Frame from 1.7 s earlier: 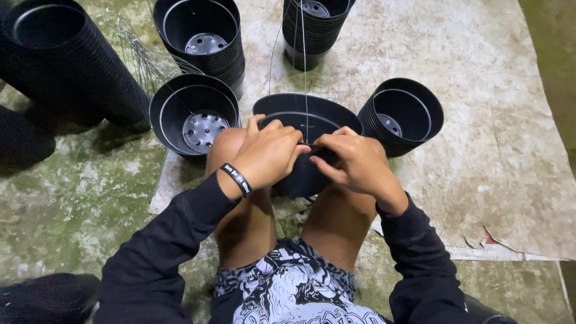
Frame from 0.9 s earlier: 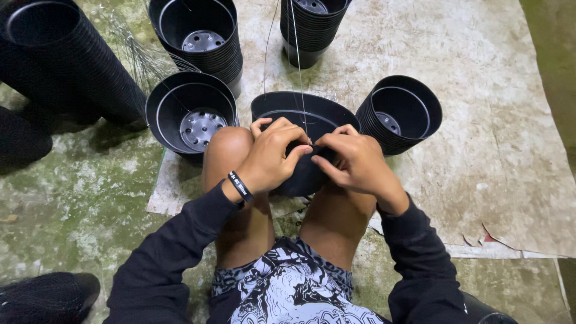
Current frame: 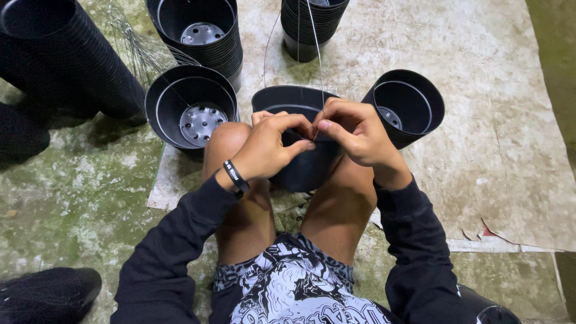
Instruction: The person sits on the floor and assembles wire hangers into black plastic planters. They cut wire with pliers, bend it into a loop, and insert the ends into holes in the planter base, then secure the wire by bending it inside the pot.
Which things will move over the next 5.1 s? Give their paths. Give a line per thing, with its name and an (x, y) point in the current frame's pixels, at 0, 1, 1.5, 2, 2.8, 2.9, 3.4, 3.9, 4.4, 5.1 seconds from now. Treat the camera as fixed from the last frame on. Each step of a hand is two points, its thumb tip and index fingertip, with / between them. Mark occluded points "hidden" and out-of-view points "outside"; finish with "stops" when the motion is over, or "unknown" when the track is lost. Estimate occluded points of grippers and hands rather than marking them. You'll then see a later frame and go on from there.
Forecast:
thin metal wire hanger: (319, 54) (323, 55) (332, 58) (328, 64) (328, 69) (329, 72) (329, 78) (323, 82) (319, 78) (317, 79)
left hand: (311, 147)/(310, 138) (308, 149)/(308, 141) (303, 153)/(308, 152) (307, 151)/(307, 149) (308, 163)/(305, 161) (308, 168)/(304, 164) (306, 184)/(304, 180) (308, 179)/(305, 174) (306, 178)/(307, 176) (310, 181)/(306, 177)
right hand: (323, 125)/(320, 131) (318, 142)/(322, 140) (321, 152)/(325, 153) (321, 153)/(325, 152) (315, 168)/(318, 162) (315, 172)/(317, 168) (310, 192)/(315, 190) (311, 195)/(315, 196) (316, 189)/(316, 182) (316, 170)/(319, 170)

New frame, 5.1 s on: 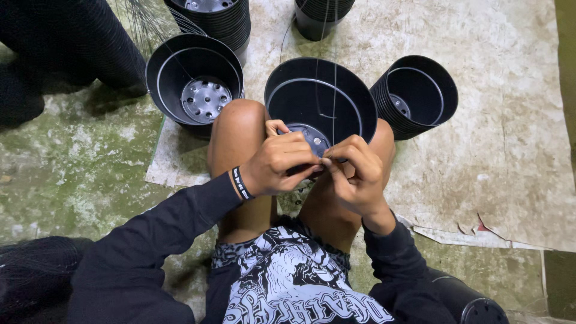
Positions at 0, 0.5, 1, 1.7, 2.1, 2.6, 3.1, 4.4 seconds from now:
thin metal wire hanger: (336, 59) (339, 57) (333, 53) (343, 52) (345, 55) (349, 55) (354, 55) (342, 48)
left hand: (318, 168)/(315, 164) (319, 158)/(318, 153) (317, 159)/(315, 160) (300, 147)/(297, 131) (304, 148)/(298, 137) (305, 148)/(298, 140) (318, 148)/(318, 139) (318, 144)/(319, 139)
right hand: (326, 157)/(330, 158) (339, 118)/(325, 112) (350, 76)/(338, 89) (323, 160)/(323, 145) (319, 151)/(315, 142) (318, 150)/(320, 147) (321, 152)/(322, 148) (315, 153)/(314, 147)

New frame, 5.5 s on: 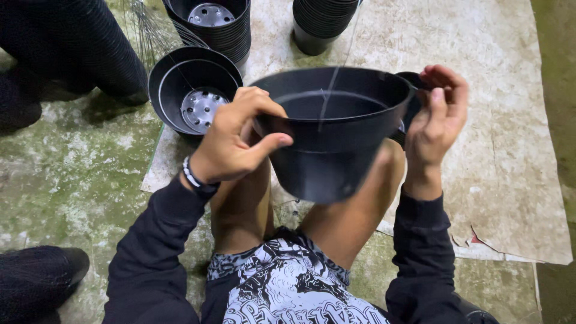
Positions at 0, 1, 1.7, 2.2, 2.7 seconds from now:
thin metal wire hanger: (341, 56) (393, 60) (384, 61) (372, 63) (371, 62)
left hand: (285, 141)/(278, 121) (349, 142)/(349, 136) (345, 144)/(346, 144) (336, 149)/(345, 146) (342, 149)/(336, 148)
right hand: (430, 89)/(426, 70) (370, 123)/(370, 127) (367, 127)/(367, 133) (364, 120)/(364, 128) (352, 146)/(354, 144)

